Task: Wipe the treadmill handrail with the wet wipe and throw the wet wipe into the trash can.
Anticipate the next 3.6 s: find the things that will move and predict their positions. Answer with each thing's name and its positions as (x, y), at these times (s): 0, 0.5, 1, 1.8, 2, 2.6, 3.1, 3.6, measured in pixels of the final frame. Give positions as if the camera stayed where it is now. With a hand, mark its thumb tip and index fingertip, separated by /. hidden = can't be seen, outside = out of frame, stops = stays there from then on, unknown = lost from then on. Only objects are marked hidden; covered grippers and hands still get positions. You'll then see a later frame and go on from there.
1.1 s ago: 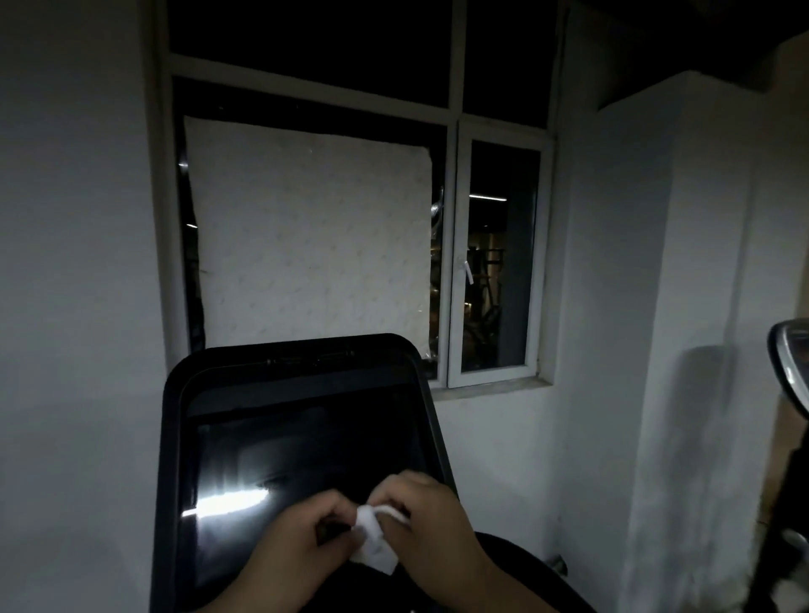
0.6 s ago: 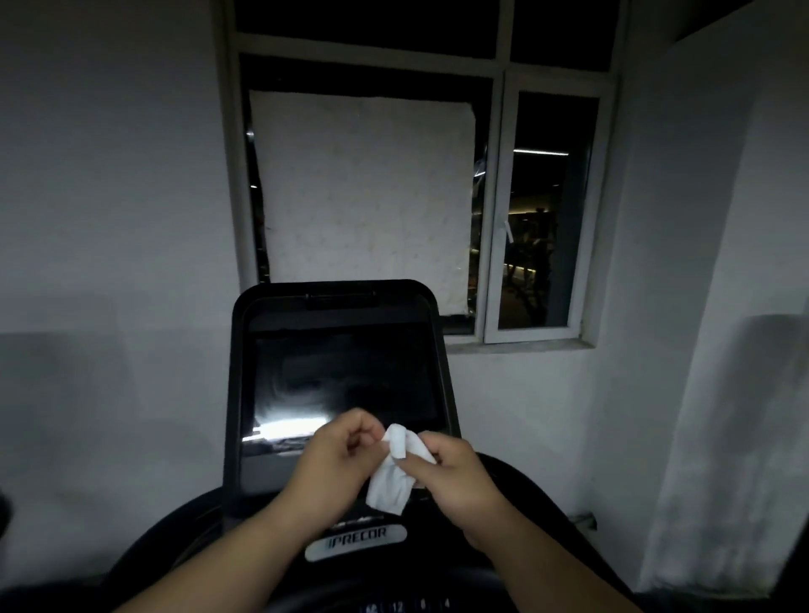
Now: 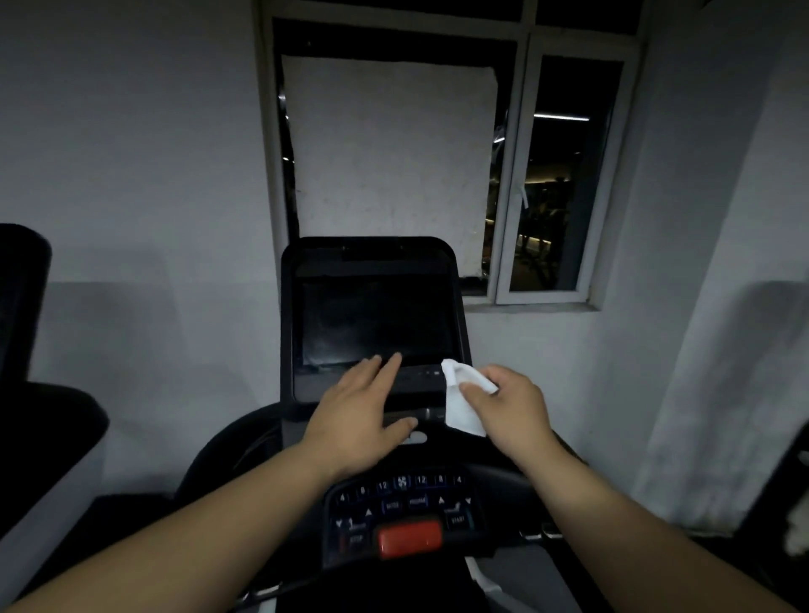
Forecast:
white wet wipe: (464, 396) (546, 505) outside outside outside outside hidden outside
left hand: (417, 416)/(397, 348) (492, 538)/(458, 422) outside outside outside unknown
right hand: (468, 384)/(477, 401) (559, 494)/(562, 509) outside outside outside outside outside outside

